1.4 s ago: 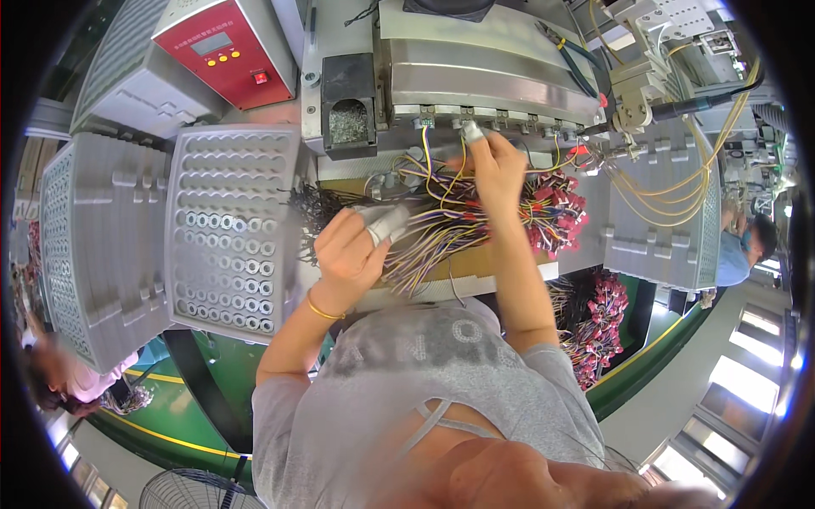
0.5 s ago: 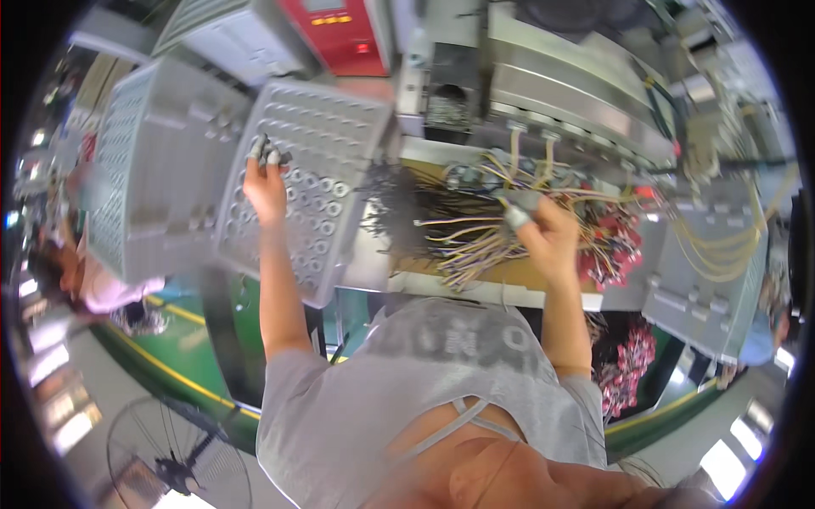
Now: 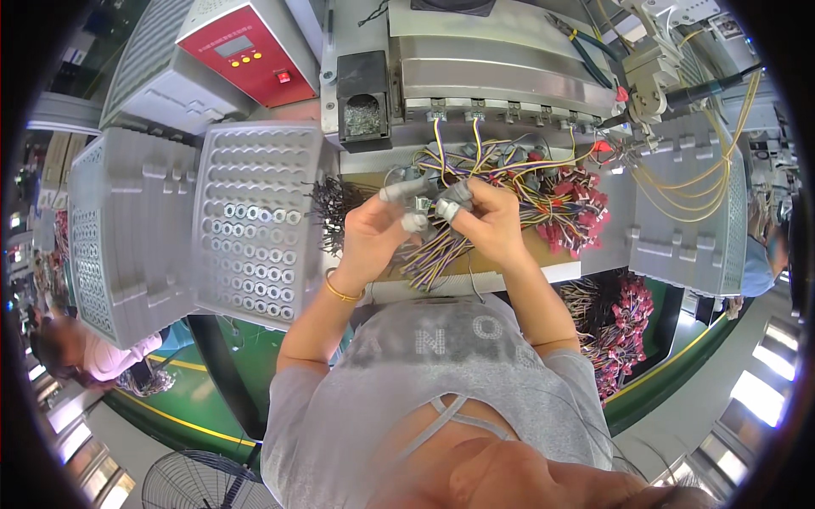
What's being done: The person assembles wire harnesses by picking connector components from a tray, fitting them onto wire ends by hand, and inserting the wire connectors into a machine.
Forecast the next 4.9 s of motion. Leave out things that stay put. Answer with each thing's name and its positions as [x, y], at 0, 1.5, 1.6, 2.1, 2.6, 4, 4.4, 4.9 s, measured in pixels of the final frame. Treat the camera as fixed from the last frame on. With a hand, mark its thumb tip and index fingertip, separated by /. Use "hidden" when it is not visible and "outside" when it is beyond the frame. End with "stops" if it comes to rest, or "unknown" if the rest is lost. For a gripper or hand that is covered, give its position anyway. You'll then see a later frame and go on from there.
multicolored wire harness: [484, 182] [506, 163] [505, 150] [507, 152] [513, 141] stops
multicolored wire harness: hidden hidden hidden hidden [441, 209] [468, 197] [471, 200] [475, 196]
small round metal component: [423, 204] [509, 133] [510, 116] stops
small round metal component: hidden hidden hidden hidden hidden [425, 214] [429, 216] [442, 206]
left hand: [420, 221]/[420, 183] [432, 231]/[442, 215] [433, 221]/[442, 207] [426, 240]/[438, 226] [387, 226]/[394, 211] [420, 227]/[425, 204] [426, 234]/[427, 197] [435, 213]/[442, 196]
right hand: [444, 205]/[453, 209] [516, 134]/[508, 138] [516, 121]/[505, 126] [521, 124]/[505, 132] [429, 233]/[426, 214] [445, 218]/[441, 209] [443, 220]/[446, 214] [448, 216]/[448, 206]

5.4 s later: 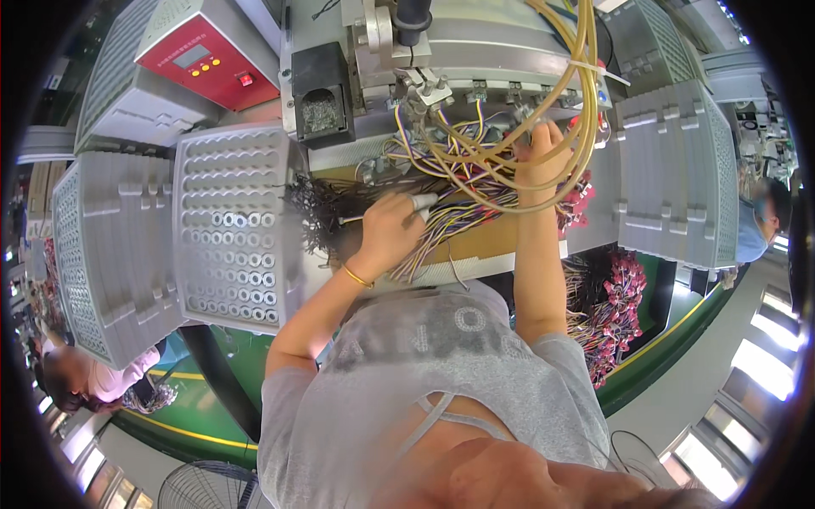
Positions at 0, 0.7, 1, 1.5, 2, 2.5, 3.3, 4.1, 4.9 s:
multicolored wire harness: [527, 150] [528, 129] [511, 117] hidden hidden hidden hidden hidden hidden
multicolored wire harness: hidden hidden [383, 209] [414, 204] [417, 197] [439, 191] [489, 171] [546, 133] hidden
small round metal component: [526, 135] [520, 102] [512, 96] hidden hidden hidden hidden hidden hidden
small round metal component: hidden hidden hidden [204, 216] [284, 193] [393, 208] [451, 176] [549, 107] hidden
left hand: [419, 214]/[429, 200] [405, 228]/[409, 214] [345, 225]/[347, 204] [214, 212]/[202, 210] [289, 198]/[281, 172] [391, 227]/[390, 183] [451, 195]/[455, 160] [389, 213]/[397, 197] [227, 220]/[214, 220]
right hand: [531, 125]/[526, 126] [530, 117]/[529, 127] [419, 214]/[412, 192] [404, 223]/[393, 209] [401, 211]/[398, 204] [411, 211]/[416, 207] [471, 181]/[467, 170] [556, 105]/[541, 109] [430, 214]/[427, 204]

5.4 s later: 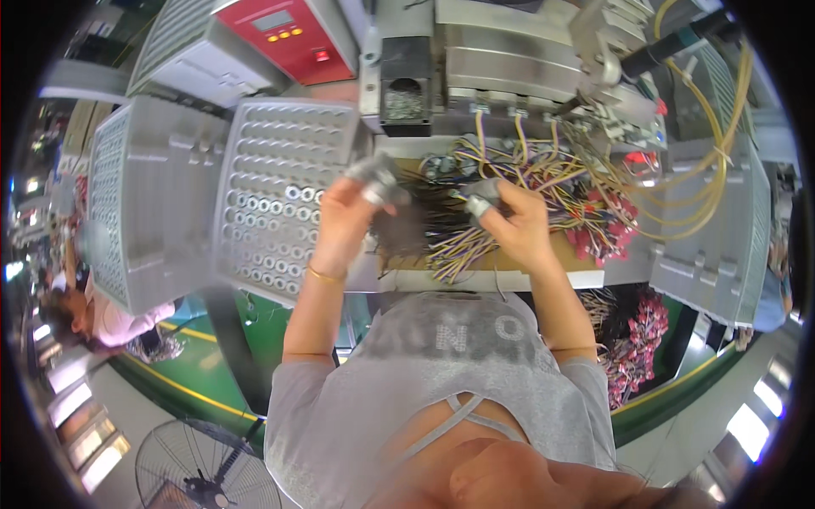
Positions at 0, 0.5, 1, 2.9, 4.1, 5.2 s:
multicolored wire harness: [503, 191] [528, 192] [555, 193] [617, 185] hidden hidden
multicolored wire harness: hidden hidden hidden hidden [466, 171] [502, 181]
small round metal component: [381, 182] [474, 204] [498, 210] [640, 156] hidden hidden
left hand: [387, 189]/[386, 158] [465, 222]/[471, 180] [481, 223]/[490, 196] [484, 215]/[494, 197] [416, 196]/[419, 175] [438, 205]/[439, 169]
right hand: [480, 205]/[477, 199] [488, 206]/[497, 211] [502, 223]/[517, 222] [636, 144]/[628, 143] [457, 202]/[469, 199] [471, 197]/[475, 198]

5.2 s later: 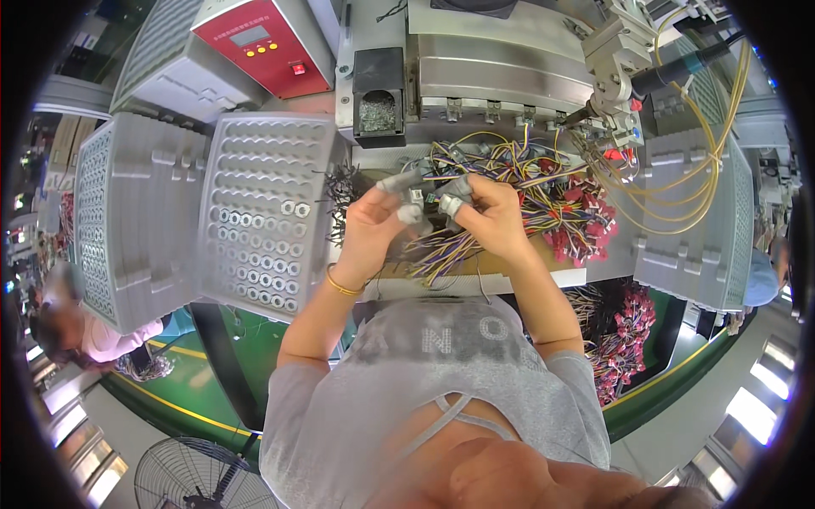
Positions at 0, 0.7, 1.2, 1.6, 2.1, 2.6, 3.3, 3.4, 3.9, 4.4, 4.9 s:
multicolored wire harness: [478, 186] [516, 188] [519, 174] [468, 159] [459, 140] stops
multicolored wire harness: hidden hidden hidden hidden hidden [437, 215] [466, 195] [468, 196] [473, 200] [501, 180] [489, 153]
small round metal component: [415, 196] [441, 201] [471, 148] [460, 129] [453, 113] stops
small round metal component: hidden hidden hidden [289, 206] [289, 206] [311, 185] [401, 200] [415, 199] [437, 211] [475, 177] [493, 123]
left hand: [416, 213]/[415, 177] [426, 207]/[433, 186] [441, 219]/[446, 186] [431, 217]/[435, 200] [419, 241]/[425, 219] [318, 197]/[314, 176] [396, 209]/[396, 181] [416, 214]/[416, 181] [430, 224]/[436, 194] [457, 214]/[457, 174] [442, 234]/[450, 223]
right hand: [448, 204]/[452, 204] [441, 207]/[447, 208] [473, 149]/[471, 150] [468, 130]/[463, 136] [465, 191]/[459, 178] [436, 219]/[434, 207] [444, 206]/[446, 206] [446, 207]/[448, 207] [453, 214]/[461, 215] [481, 174]/[476, 173] [501, 131]/[491, 134]

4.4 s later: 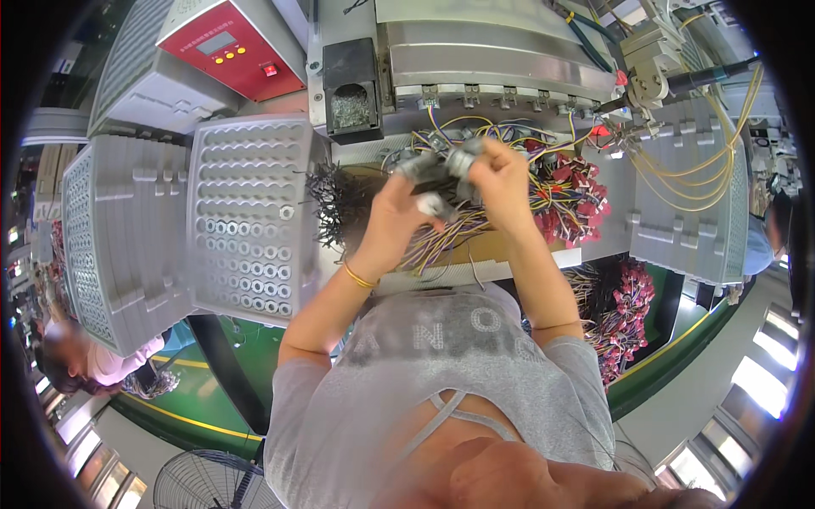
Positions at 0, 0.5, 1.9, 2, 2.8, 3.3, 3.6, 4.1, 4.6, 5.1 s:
multicolored wire harness: [484, 165] [470, 138] [474, 129] stops
multicolored wire harness: hidden hidden [475, 179] [474, 179] [489, 183] [517, 158] [503, 147] [506, 134] [506, 134] [520, 147]
multicolored wire harness: hidden hidden hidden hidden hidden hidden hidden [440, 243] [424, 228] [424, 194]
small round metal component: [456, 165] [471, 107] [470, 99] [470, 99] [470, 99] [470, 99] [470, 99] [470, 99] [470, 99] hidden
small round metal component: [287, 213] hidden [418, 185] [426, 187] [457, 183] [514, 119] [508, 107] [507, 104] [511, 109] [514, 114]
left hand: [441, 204]/[438, 163] [428, 226]/[435, 213] [417, 202]/[413, 166] [423, 205]/[420, 165] [437, 183]/[446, 156] [431, 189]/[432, 170] [454, 232]/[460, 213] [422, 234]/[429, 220] [394, 238]/[397, 214] [390, 200]/[392, 185]
right hand: [463, 161]/[458, 160] [481, 114]/[471, 119] [447, 192]/[452, 190] [447, 192]/[452, 190] [456, 192]/[446, 191] [525, 123]/[518, 127] [517, 115]/[506, 114] [479, 208]/[482, 204] [468, 215]/[458, 195] [527, 125]/[518, 135]

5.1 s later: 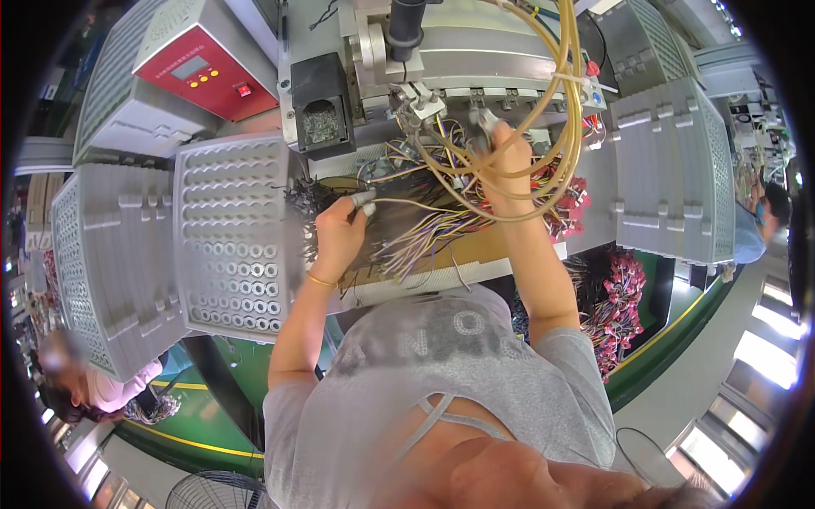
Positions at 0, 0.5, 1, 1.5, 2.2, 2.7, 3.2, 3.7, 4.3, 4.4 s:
multicolored wire harness: [490, 146] [509, 151] [483, 137] hidden hidden hidden hidden hidden hidden hidden
multicolored wire harness: [401, 202] [399, 204] [415, 211] [406, 231] [427, 203] [441, 196] [450, 198] [459, 190] [520, 146] [518, 146]
small round metal component: [481, 115] [503, 124] [479, 106] hidden hidden hidden hidden hidden hidden hidden
small round metal component: hidden hidden hidden hidden [235, 215] [395, 215] [410, 219] [424, 200] [516, 112] [514, 115]
left hand: [369, 211]/[369, 196] [362, 206]/[360, 191] [373, 241]/[373, 221] [361, 227]/[357, 206] [242, 219]/[234, 201] [394, 231]/[390, 192] [409, 236]/[407, 196] [418, 206]/[426, 186] [419, 209]/[423, 187] [424, 226]/[431, 206]
right hand: [496, 124]/[488, 135] [513, 130]/[506, 126] [489, 112]/[480, 126] [429, 243]/[422, 229] [410, 216]/[406, 207] [415, 216]/[423, 217] [432, 221]/[441, 216] [434, 209]/[431, 206] [523, 120]/[525, 130] [522, 122]/[522, 129]

